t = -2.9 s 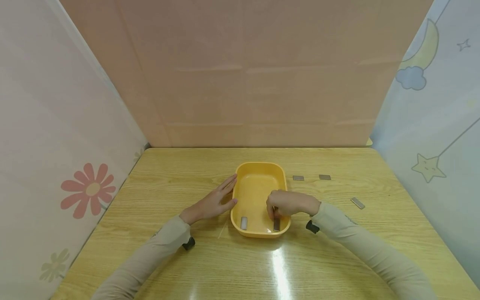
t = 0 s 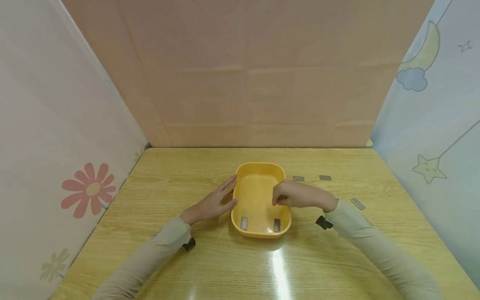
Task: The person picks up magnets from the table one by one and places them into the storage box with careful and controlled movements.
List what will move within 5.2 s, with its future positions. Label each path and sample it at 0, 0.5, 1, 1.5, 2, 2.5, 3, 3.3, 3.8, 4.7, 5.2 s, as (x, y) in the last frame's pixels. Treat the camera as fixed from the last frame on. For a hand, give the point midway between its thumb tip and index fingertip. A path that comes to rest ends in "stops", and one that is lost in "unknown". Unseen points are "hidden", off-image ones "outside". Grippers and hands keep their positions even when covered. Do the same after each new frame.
right hand: (280, 205) (283, 202) (287, 200) (291, 200) (297, 200) (305, 202) (316, 200) (321, 200) (334, 200) (348, 201) (353, 200)

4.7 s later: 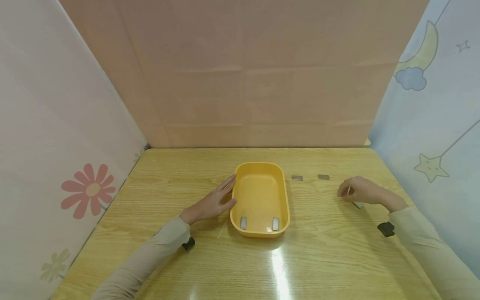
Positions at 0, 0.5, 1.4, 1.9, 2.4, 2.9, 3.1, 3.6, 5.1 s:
small gray rectangular magnet: (357, 204) (357, 204) (358, 203) (358, 203) (357, 203) (355, 202) (355, 203) (352, 201) (340, 197)
right hand: (346, 200) (351, 199) (358, 203) (359, 202) (359, 202) (357, 202) (356, 202) (354, 200) (342, 194)

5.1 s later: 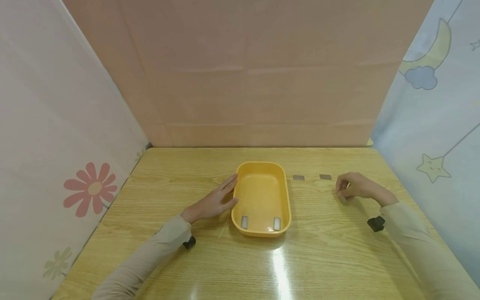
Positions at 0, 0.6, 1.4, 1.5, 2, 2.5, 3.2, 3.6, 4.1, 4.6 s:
small gray rectangular magnet: (342, 197) (332, 193) (321, 188) (319, 187) (311, 182) (299, 177) (289, 176) (281, 175) (273, 177) (266, 175)
right hand: (344, 195) (334, 191) (324, 186) (322, 185) (313, 181) (303, 177) (293, 174) (285, 172) (276, 174) (267, 172)

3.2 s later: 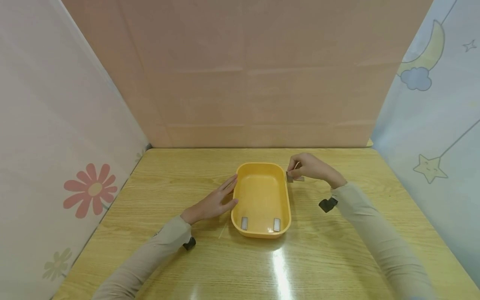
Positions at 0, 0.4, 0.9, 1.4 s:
small gray rectangular magnet: (289, 177) (282, 176) (274, 178) (266, 175)
right hand: (294, 174) (285, 173) (276, 175) (268, 172)

